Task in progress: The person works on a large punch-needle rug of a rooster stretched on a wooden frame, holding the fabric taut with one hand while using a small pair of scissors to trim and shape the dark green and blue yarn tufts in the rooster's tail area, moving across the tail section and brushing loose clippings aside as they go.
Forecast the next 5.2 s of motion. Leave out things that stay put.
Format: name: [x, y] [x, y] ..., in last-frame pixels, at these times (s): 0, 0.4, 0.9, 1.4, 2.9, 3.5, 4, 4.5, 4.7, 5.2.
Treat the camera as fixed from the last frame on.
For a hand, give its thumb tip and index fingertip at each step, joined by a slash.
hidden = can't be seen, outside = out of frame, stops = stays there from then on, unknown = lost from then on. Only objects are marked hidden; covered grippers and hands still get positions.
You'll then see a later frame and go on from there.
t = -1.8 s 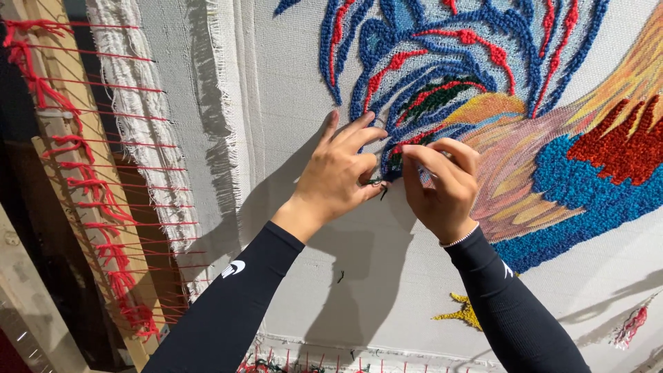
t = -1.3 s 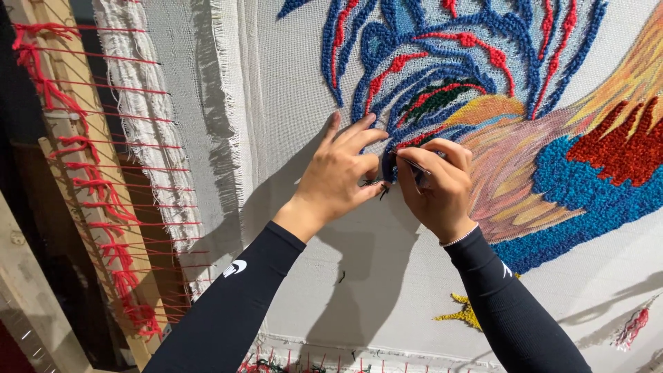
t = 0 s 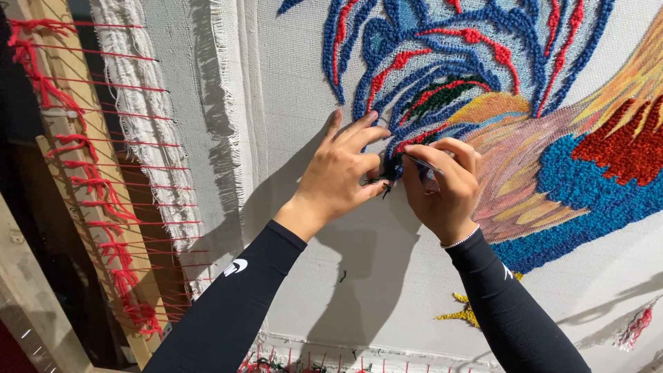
small metal trimming tool: [423, 164] [432, 169] [474, 170] [480, 160] [540, 82] outside outside [640, 88] [609, 113] [606, 126]
tangled clump of dark green yarn: [386, 188] [391, 184] [403, 205] [415, 228] stops
left hand: [383, 187]/[366, 182] [391, 182]/[379, 166] [392, 192]/[392, 191] [429, 185]/[410, 171] [482, 102]/[500, 3] [412, 85]/outside [391, 74]/outside [344, 84]/[279, 2] [334, 88]/[279, 5] [275, 62]/outside
right hand: [407, 158]/[409, 149] [413, 163]/[414, 157] [455, 168]/[455, 159] [460, 164]/[467, 151] [514, 81]/[528, 62] [651, 94]/outside outside [614, 98]/[634, 65] [586, 119]/[594, 103] [584, 130]/[589, 102]

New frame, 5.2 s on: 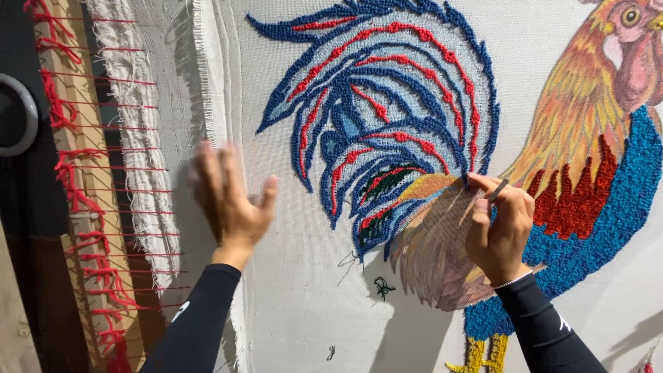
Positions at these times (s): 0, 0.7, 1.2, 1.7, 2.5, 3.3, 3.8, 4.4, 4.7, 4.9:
small metal trimming tool: [492, 195] [491, 208] [461, 237] [447, 204] [440, 170] [428, 167] [448, 170] [435, 166] [447, 171] [434, 164]
left hand: [271, 178]/[224, 144] [253, 178]/[195, 150] [342, 219]/[303, 163] [381, 219]/[352, 160] [418, 203]/[406, 147] [418, 204]/[405, 147] [418, 199]/[398, 148] [411, 176]/[403, 154] [413, 185]/[406, 182] [414, 215]/[397, 192]
right hand: [481, 199]/[476, 181] [481, 212]/[479, 204] [456, 242]/[449, 220] [434, 204]/[438, 194] [429, 174]/[430, 163] [421, 171]/[422, 163] [433, 171]/[433, 159] [423, 171]/[424, 162] [428, 180]/[428, 170] [426, 169]/[426, 158]

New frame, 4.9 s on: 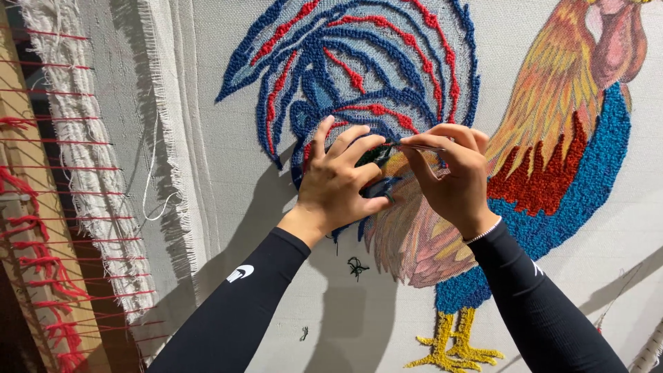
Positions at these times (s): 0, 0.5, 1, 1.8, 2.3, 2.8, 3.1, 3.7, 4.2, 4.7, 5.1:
small metal trimming tool: [415, 146] [412, 147] [411, 144] [414, 143] [405, 143] [404, 143] [399, 146] [395, 145] [398, 146] [395, 144] [415, 139]
left hand: [392, 199]/[375, 175] [388, 165]/[386, 138] [389, 179]/[373, 168] [388, 210]/[362, 192] [383, 161]/[374, 140] [378, 166]/[374, 130] [376, 163]/[372, 144] [359, 170]/[354, 172] [363, 164]/[360, 134] [362, 162]/[360, 132] [360, 164]/[361, 126]
right hand: [407, 152]/[408, 140] [403, 154]/[405, 145] [404, 150]/[405, 138] [404, 150]/[403, 138] [398, 148]/[398, 140] [398, 148]/[398, 139] [391, 151]/[392, 142] [388, 149]/[389, 140] [391, 148]/[391, 139] [388, 150]/[389, 139] [394, 142]/[395, 137]

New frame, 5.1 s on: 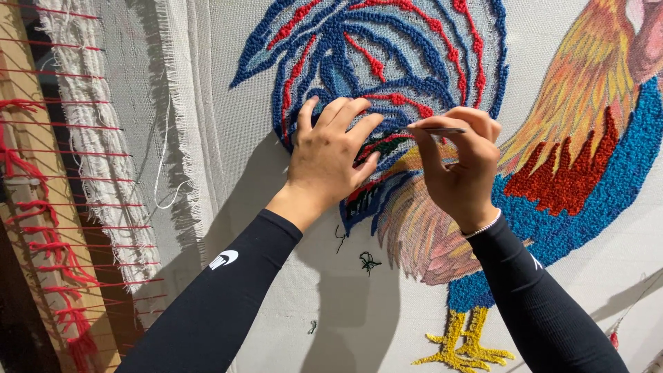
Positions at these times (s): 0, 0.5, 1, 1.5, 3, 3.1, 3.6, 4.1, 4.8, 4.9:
small metal trimming tool: [436, 131] [411, 134] [445, 129] [415, 134] [414, 136] [412, 136] [405, 137] [409, 137] [418, 130] [408, 135]
right hand: [413, 133]/[415, 127] [403, 140]/[404, 129] [419, 130]/[421, 123] [404, 138]/[406, 131] [404, 141]/[402, 131] [402, 141]/[401, 132] [399, 144]/[398, 135] [399, 141]/[399, 132] [405, 132]/[404, 123] [400, 139]/[398, 129]

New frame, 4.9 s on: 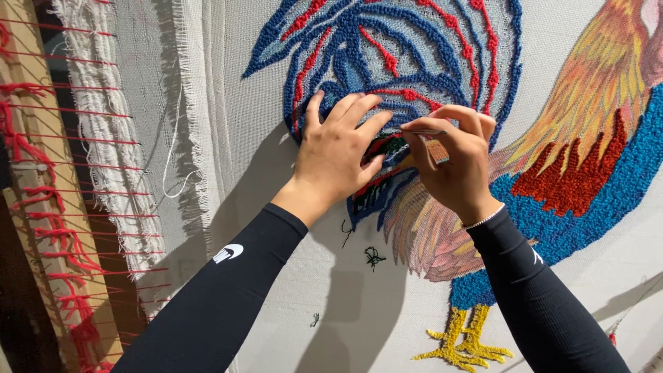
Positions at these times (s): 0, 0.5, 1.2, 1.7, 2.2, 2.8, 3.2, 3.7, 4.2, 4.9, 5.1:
small metal trimming tool: [417, 132] [426, 134] [409, 138] [412, 137] [412, 139] [414, 139] [417, 141] [408, 142] [410, 140] [410, 148] [412, 147]
left hand: [382, 159]/[388, 113] [381, 159]/[387, 113] [377, 164]/[384, 115] [373, 167]/[383, 116] [375, 170]/[384, 115] [374, 171]/[383, 116] [375, 172]/[384, 116] [374, 174]/[383, 118] [378, 199]/[384, 117] [377, 201]/[372, 123] [377, 202]/[372, 123]
right hand: [409, 136]/[408, 126] [408, 136]/[407, 126] [402, 143]/[401, 135] [402, 141]/[404, 131] [400, 141]/[403, 131] [403, 139]/[405, 128] [402, 141]/[403, 132] [398, 146]/[399, 136] [401, 143]/[400, 132] [397, 148]/[397, 136] [400, 148]/[399, 138]

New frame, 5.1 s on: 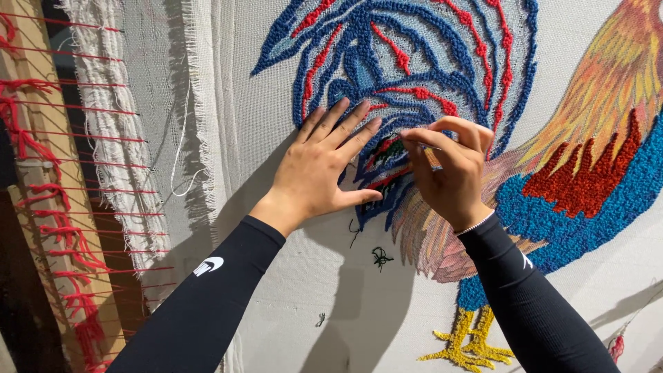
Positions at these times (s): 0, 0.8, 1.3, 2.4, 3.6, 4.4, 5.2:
small metal trimming tool: [418, 144] [424, 146] [406, 143] [435, 138] [413, 138] [415, 142] [414, 144]
left hand: [381, 199]/[378, 118] [381, 200]/[378, 118] [379, 198]/[379, 118] [396, 162]/[389, 122] [384, 177]/[372, 143] [380, 182]/[379, 119] [379, 184]/[380, 120]

